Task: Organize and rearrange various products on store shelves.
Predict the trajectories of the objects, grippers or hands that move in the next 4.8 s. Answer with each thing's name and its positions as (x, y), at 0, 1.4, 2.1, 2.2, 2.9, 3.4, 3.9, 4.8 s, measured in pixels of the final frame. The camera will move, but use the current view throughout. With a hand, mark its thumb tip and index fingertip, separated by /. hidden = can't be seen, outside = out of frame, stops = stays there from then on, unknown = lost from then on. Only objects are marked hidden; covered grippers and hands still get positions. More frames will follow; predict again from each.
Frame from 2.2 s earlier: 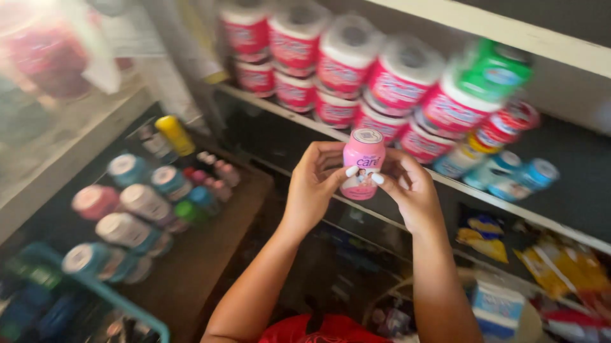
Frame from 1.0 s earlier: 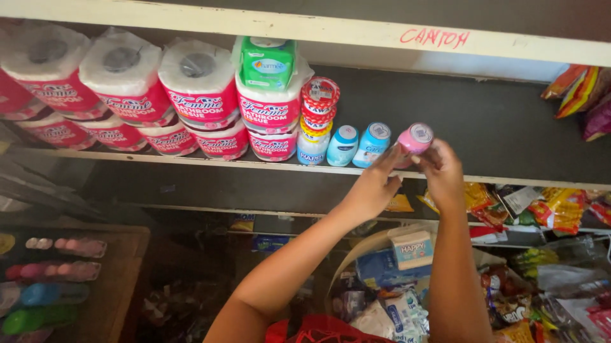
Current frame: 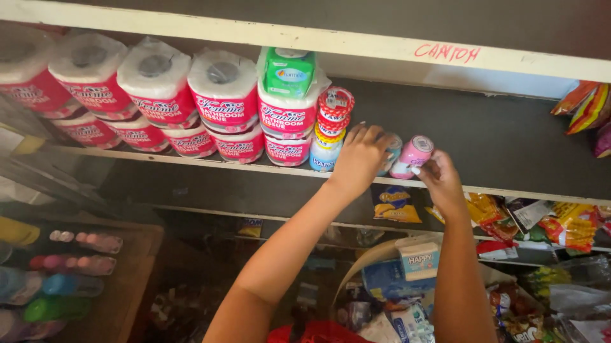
pink baby powder bottle: outside outside outside outside outside outside (130, 225) (406, 188)
left hand: (385, 158)/(392, 138) outside outside outside outside outside (125, 253)/(108, 223) (389, 210)/(387, 182)
right hand: (418, 170)/(422, 153) (102, 273)/(76, 258) outside outside outside outside (148, 212)/(142, 188) (414, 201)/(419, 183)

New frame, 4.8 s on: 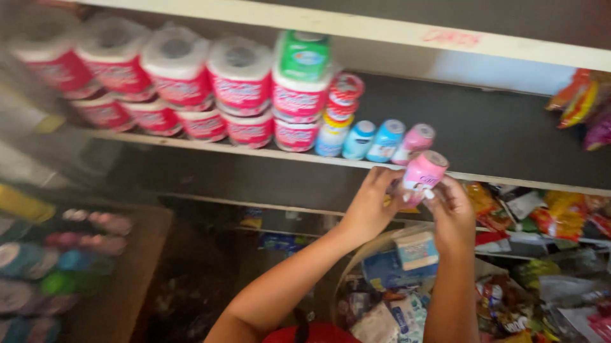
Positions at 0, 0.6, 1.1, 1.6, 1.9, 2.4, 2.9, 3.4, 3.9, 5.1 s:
pink baby powder bottle: (421, 178) (462, 151) (440, 150) (440, 148) (459, 144) stops
blue baby powder bottle: outside outside outside outside outside outside outside outside outside (105, 193)
left hand: (405, 198)/(403, 172) (446, 149)/(459, 127) (424, 143)/(429, 130) (426, 142)/(433, 122) (400, 168)/(408, 142) (257, 208)/(244, 183) (95, 269)/(63, 251) outside outside (104, 200)/(64, 170)
right hand: (426, 193)/(431, 175) (466, 160)/(471, 145) (445, 160)/(447, 147) (446, 159)/(455, 142) (478, 163)/(491, 149) (304, 180)/(300, 166) (164, 222)/(147, 210) (39, 254)/outside (41, 243)/outside (128, 190)/(113, 154)

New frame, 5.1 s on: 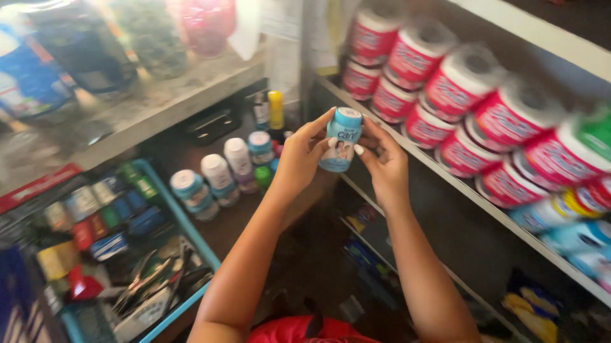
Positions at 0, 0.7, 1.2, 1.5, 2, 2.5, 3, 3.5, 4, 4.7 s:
blue baby powder bottle: (341, 140) (552, 250) outside outside outside outside stops
left hand: (334, 144)/(332, 109) (525, 244)/(547, 215) outside outside outside outside (486, 266)/(498, 238) (352, 234)/(346, 205) (203, 217)/(185, 196) (191, 212)/(176, 191)
right hand: (356, 147)/(365, 117) (547, 261)/(579, 239) outside outside outside outside outside (439, 231)/(430, 211) (289, 218)/(280, 197) (217, 224)/(213, 193)

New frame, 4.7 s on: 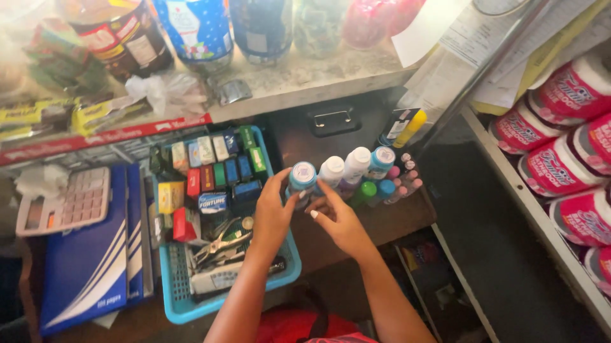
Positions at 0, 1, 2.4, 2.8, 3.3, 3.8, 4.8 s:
small blue baby powder bottle: (302, 181) (519, 238) outside outside outside outside outside
left hand: (297, 195)/(290, 170) (491, 244)/(501, 217) outside outside outside outside outside
right hand: (315, 215)/(318, 180) (509, 284)/(530, 252) outside outside outside outside outside

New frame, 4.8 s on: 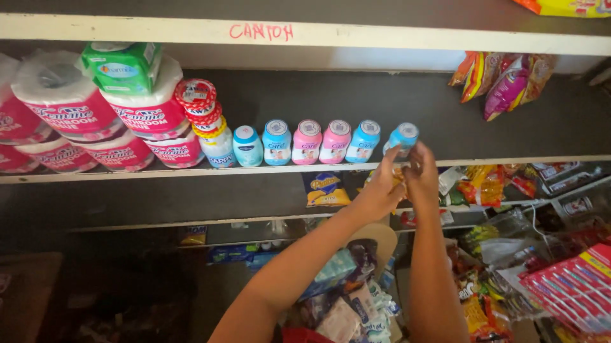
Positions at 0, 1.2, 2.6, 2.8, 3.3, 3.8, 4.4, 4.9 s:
small blue baby powder bottle: (401, 142) (382, 135) stops
small white powder bottle: outside outside outside outside outside outside (295, 162) (430, 136)
left hand: (400, 186)/(397, 145) (282, 197)/(263, 170) outside outside outside (36, 298)/outside (294, 207)/(278, 164) (420, 173)/(421, 133)
right hand: (410, 166)/(416, 142) (372, 167)/(378, 148) outside outside outside (60, 283)/(35, 240) (313, 202)/(318, 165) (433, 171)/(442, 139)

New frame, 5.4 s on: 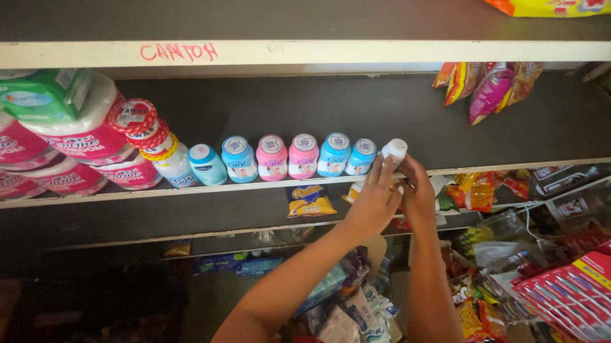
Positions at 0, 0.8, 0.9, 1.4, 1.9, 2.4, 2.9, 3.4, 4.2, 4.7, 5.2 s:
small white powder bottle: outside outside outside outside outside outside outside outside (32, 249) (254, 192) (392, 169)
left hand: (400, 188)/(387, 154) (385, 204)/(375, 167) (369, 208)/(361, 170) (257, 221)/(233, 187) (52, 304)/outside outside outside outside (60, 281)/(5, 257) (259, 229)/(237, 189) (385, 193)/(381, 159)
right hand: (401, 182)/(403, 155) (388, 184)/(395, 157) (394, 185)/(403, 160) (315, 200)/(318, 176) (156, 249)/(141, 221) outside outside outside (95, 262)/(81, 220) (275, 215)/(281, 182) (397, 193)/(412, 164)

